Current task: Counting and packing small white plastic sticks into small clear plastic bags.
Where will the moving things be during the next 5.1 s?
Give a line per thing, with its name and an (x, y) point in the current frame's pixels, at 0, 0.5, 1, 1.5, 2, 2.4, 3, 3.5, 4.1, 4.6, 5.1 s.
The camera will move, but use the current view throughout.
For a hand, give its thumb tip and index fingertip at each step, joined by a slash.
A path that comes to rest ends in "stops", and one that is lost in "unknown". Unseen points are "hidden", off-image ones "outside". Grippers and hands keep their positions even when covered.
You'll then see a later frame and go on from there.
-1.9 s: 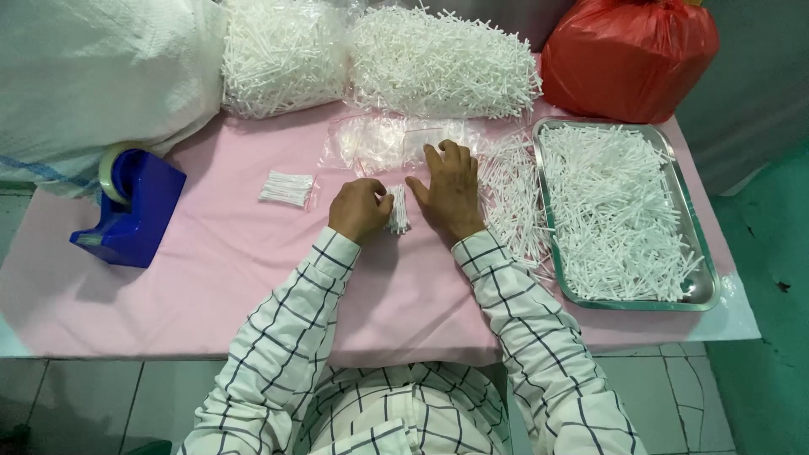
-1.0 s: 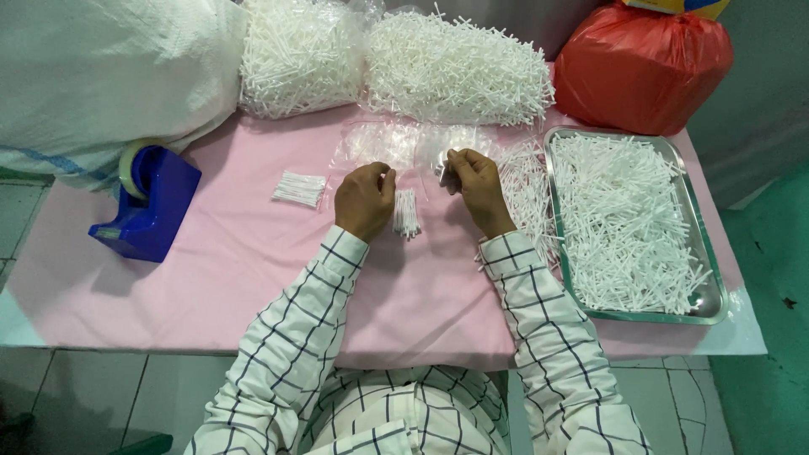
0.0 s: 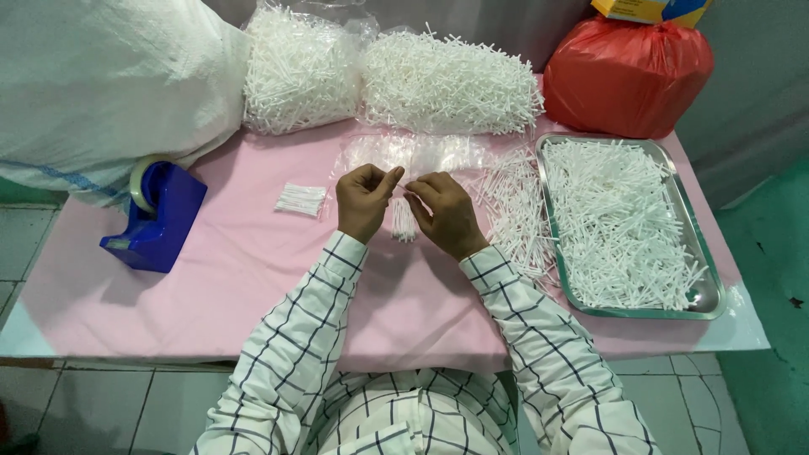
small clear plastic bag: (410, 183) (412, 179) (415, 184) (418, 183) (419, 182) (406, 181) (375, 179) (369, 178) (368, 174) (364, 173) (372, 176)
bunch of white plastic sticks: hidden hidden hidden hidden hidden hidden hidden hidden (408, 220) (409, 203) (395, 202)
left hand: (401, 169)/(393, 186) (410, 175)/(412, 179) (412, 180)/(407, 189) (414, 193)/(406, 202) (413, 192)/(405, 202) (392, 160)/(417, 161) (359, 145)/(375, 142) (348, 140)/(372, 145) (343, 140)/(371, 146) (331, 140)/(365, 145) (342, 145)/(371, 150)
right hand: (406, 194)/(405, 187) (414, 186)/(413, 180) (414, 188)/(408, 193) (430, 180)/(427, 181) (430, 174)/(433, 174) (420, 180)/(421, 182) (412, 197)/(426, 201) (404, 220)/(416, 221) (411, 220)/(417, 220) (417, 206)/(420, 211) (394, 206)/(393, 213)

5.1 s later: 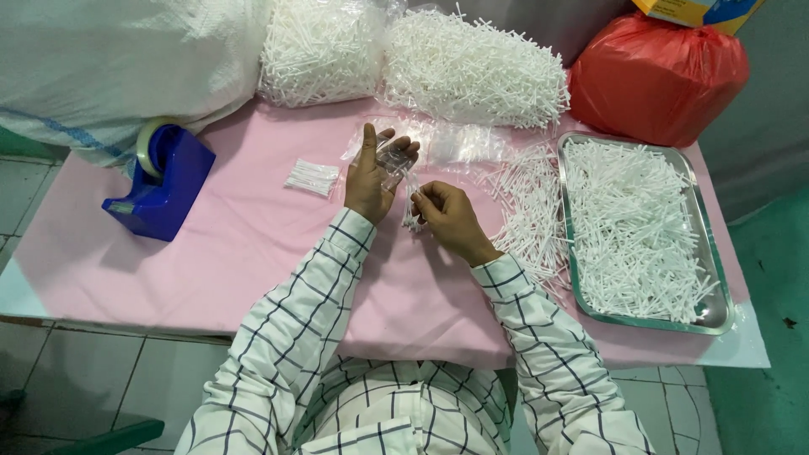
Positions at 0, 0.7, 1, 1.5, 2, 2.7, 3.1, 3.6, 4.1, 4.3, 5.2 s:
small clear plastic bag: (392, 161) (387, 164) (386, 166) (395, 168) (397, 169) (388, 166) (393, 165) (402, 169) (408, 172) (411, 171) (417, 179)
bunch of white plastic sticks: (413, 190) (409, 192) (405, 192) (407, 186) (409, 188) (406, 192) (404, 184) (398, 178) (401, 178) (404, 175) (402, 183)
left hand: (364, 125)/(393, 133) (352, 132)/(383, 136) (346, 133)/(380, 135) (371, 135)/(394, 136) (400, 142)/(407, 145) (396, 159)/(383, 141) (398, 155)/(395, 141) (374, 143)/(412, 143) (386, 145)/(416, 144) (395, 150)/(420, 143) (417, 152)/(443, 154)
right hand: (412, 193)/(410, 201) (406, 197)/(403, 205) (401, 197)/(397, 202) (412, 191)/(407, 195) (410, 189)/(403, 196) (401, 207)/(413, 189) (407, 197)/(402, 188) (405, 194)/(411, 189) (404, 193)/(409, 189) (403, 191)/(401, 183) (410, 214)/(414, 211)

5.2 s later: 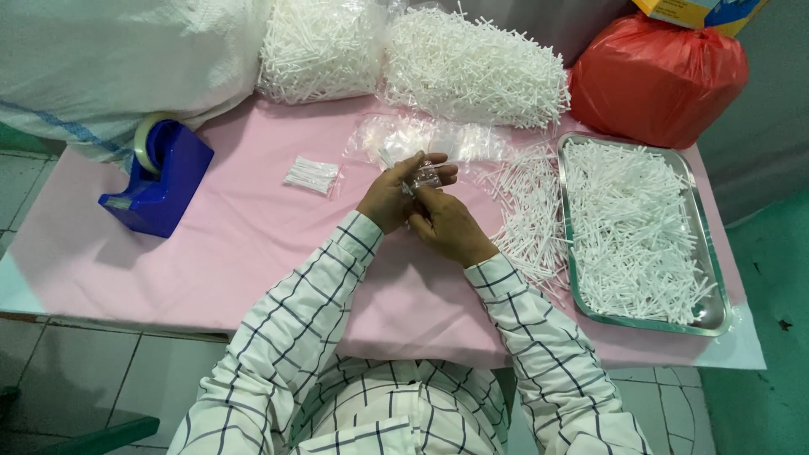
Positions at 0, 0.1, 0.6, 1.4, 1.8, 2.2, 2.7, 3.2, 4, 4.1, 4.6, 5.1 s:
small clear plastic bag: (418, 177) (416, 170) (391, 154) (391, 157) (390, 157) (394, 160) (394, 161) (406, 167) (417, 175) (415, 172) (402, 162) (414, 170)
bunch of white plastic sticks: (403, 181) (403, 174) (372, 157) (365, 150) (358, 147) (360, 152) (362, 154) (376, 155) (392, 160) (388, 157) hidden hidden
bunch of white plastic sticks: hidden hidden hidden (422, 201) (427, 186) (419, 177) (418, 176) (420, 176) stops
left hand: (419, 150)/(444, 153) (405, 138)/(439, 144) (370, 131)/(404, 131) (387, 135)/(404, 134) (383, 138)/(400, 130) (385, 142)/(404, 135) (384, 135)/(405, 139) (401, 139)/(424, 144) (429, 152)/(445, 156) (420, 144)/(444, 154) (395, 134)/(417, 145) (417, 143)/(437, 156)
right hand: (411, 212)/(415, 209) (409, 205)/(407, 190) (410, 212)/(433, 216) (429, 206)/(434, 210) (433, 191)/(435, 195) (428, 189)/(425, 196) (426, 189)/(423, 196) (427, 187)/(419, 196) (431, 184)/(428, 194) stops

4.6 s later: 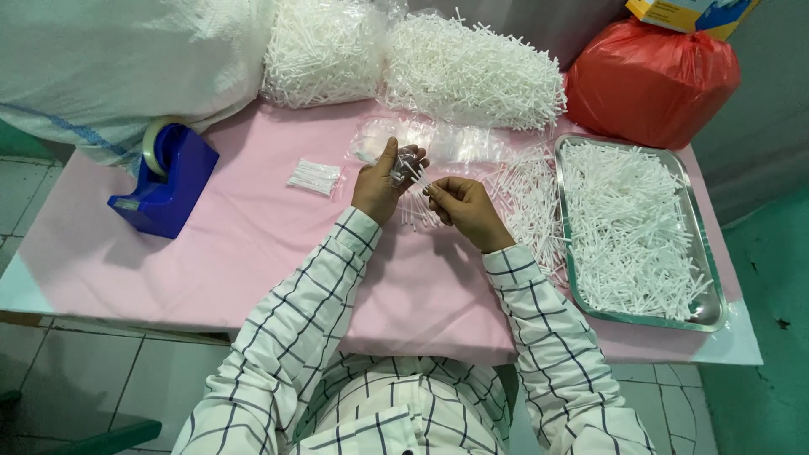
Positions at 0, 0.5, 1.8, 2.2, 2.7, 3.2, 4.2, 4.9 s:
small clear plastic bag: (401, 164) (413, 172) (409, 172) (407, 171) (408, 170) (389, 156) stops
left hand: (394, 137)/(416, 147) (416, 145)/(435, 158) (414, 152)/(425, 147) (410, 151)/(423, 147) (413, 150)/(424, 145) (387, 140)/(399, 132) (383, 137)/(395, 131) (384, 138)/(402, 133)
right hand: (431, 186)/(427, 192) (433, 186)/(427, 191) (430, 183)/(426, 176) (430, 183)/(428, 182) (420, 191)/(419, 184) (412, 215)/(427, 201) (419, 214)/(435, 216) (435, 206)/(437, 207)

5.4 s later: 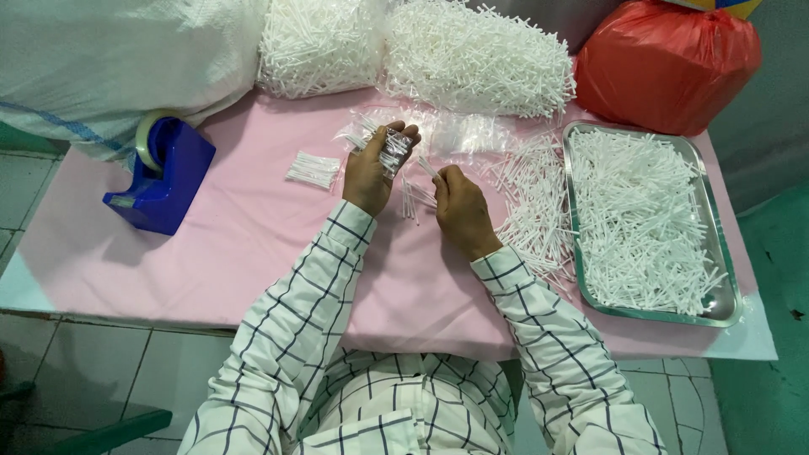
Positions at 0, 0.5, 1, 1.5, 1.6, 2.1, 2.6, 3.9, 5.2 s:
small clear plastic bag: (388, 147) (399, 153) (415, 164) (408, 159) (410, 160) (403, 158) (422, 169) (396, 150) (383, 143)
bunch of white plastic sticks: hidden hidden hidden hidden hidden hidden hidden (415, 194) (431, 178)
left hand: (382, 128)/(402, 123) (393, 131)/(414, 128) (419, 144)/(436, 140) (405, 140)/(423, 135) (410, 141)/(427, 136) (399, 138)/(416, 129) (430, 149)/(444, 146) (397, 134)/(415, 130) (377, 127)/(398, 123)
right hand: (438, 178)/(438, 183) (429, 182)/(422, 187) (435, 177)/(429, 173) (428, 182)/(426, 179) (430, 181)/(429, 176) (430, 184)/(427, 181) (436, 177)/(438, 173) (426, 189)/(435, 180) (438, 188)/(443, 192)

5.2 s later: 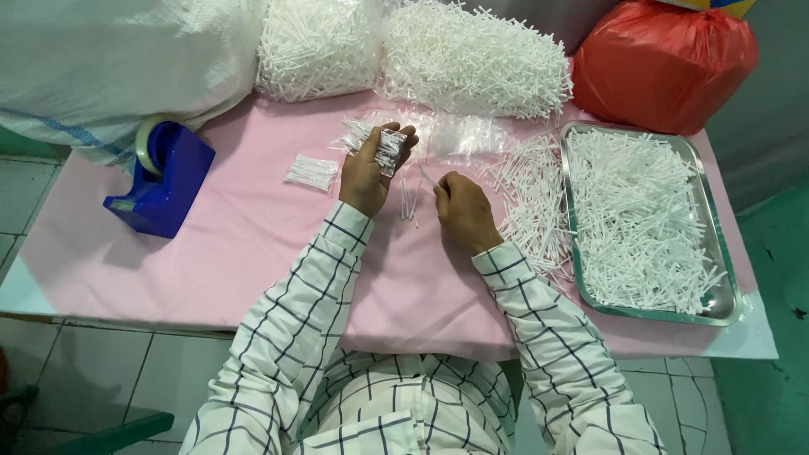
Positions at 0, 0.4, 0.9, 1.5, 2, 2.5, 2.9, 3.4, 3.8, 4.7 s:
small clear plastic bag: (382, 145) (386, 147) (393, 150) (405, 155) (412, 163) (411, 161) (409, 162) (383, 145) (378, 142) (375, 139)
bunch of white plastic sticks: (408, 202) (408, 202) (408, 202) (408, 202) (408, 202) (408, 202) (408, 202) (408, 202) (407, 189) (415, 169)
left hand: (376, 129)/(397, 125) (381, 130)/(402, 125) (389, 131)/(413, 129) (404, 136)/(428, 139) (420, 145)/(437, 146) (414, 141)/(431, 143) (416, 144)/(434, 145) (382, 128)/(401, 128) (377, 125)/(396, 125) (371, 123)/(392, 119)
right hand: (437, 189)/(442, 193) (425, 184)/(422, 192) (427, 186)/(421, 195) (427, 183)/(422, 193) (430, 174)/(431, 175) (428, 178)/(428, 170) (427, 172)/(427, 170) (399, 203)/(416, 197) (421, 204)/(426, 204) (424, 181)/(423, 190)

